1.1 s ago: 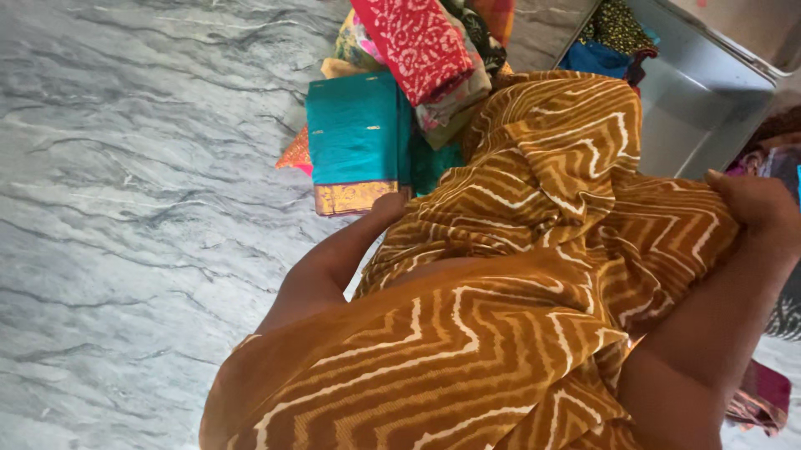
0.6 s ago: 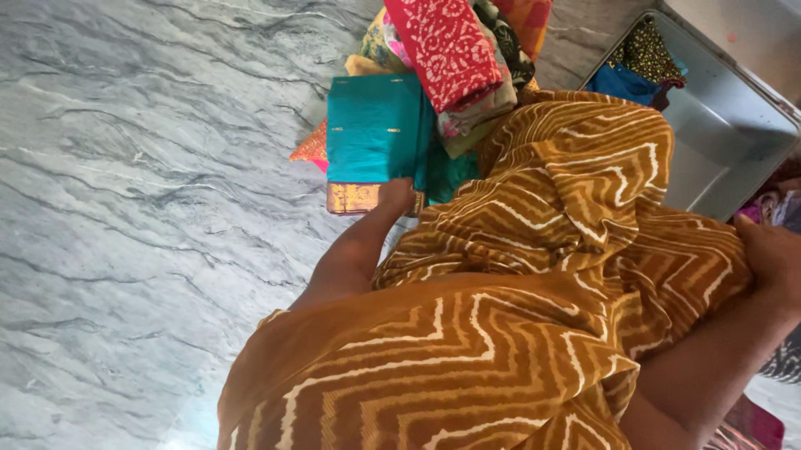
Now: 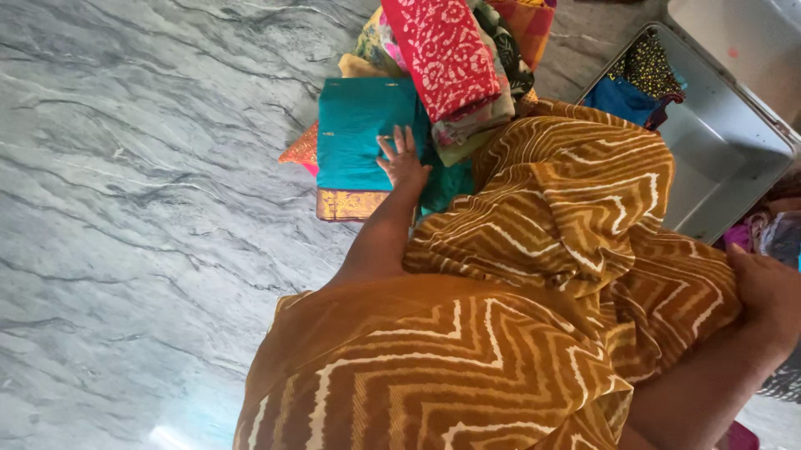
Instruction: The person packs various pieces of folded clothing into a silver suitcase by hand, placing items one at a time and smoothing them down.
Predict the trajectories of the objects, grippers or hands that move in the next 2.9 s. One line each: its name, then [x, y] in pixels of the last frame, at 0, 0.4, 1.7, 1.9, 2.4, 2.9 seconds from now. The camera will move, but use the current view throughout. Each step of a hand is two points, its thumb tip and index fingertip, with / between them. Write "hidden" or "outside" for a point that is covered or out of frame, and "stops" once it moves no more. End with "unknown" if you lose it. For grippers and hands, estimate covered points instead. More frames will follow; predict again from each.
left hand: [431, 168]/[406, 128] [417, 152]/[386, 121] [415, 157]/[387, 127] [415, 154]/[390, 129] [408, 162]/[395, 131] [395, 161]/[376, 128]
right hand: [736, 248]/[741, 259] [721, 240]/[735, 253] [712, 218]/[726, 229] [703, 211]/[718, 227] [704, 208]/[717, 219] [709, 199]/[721, 209]

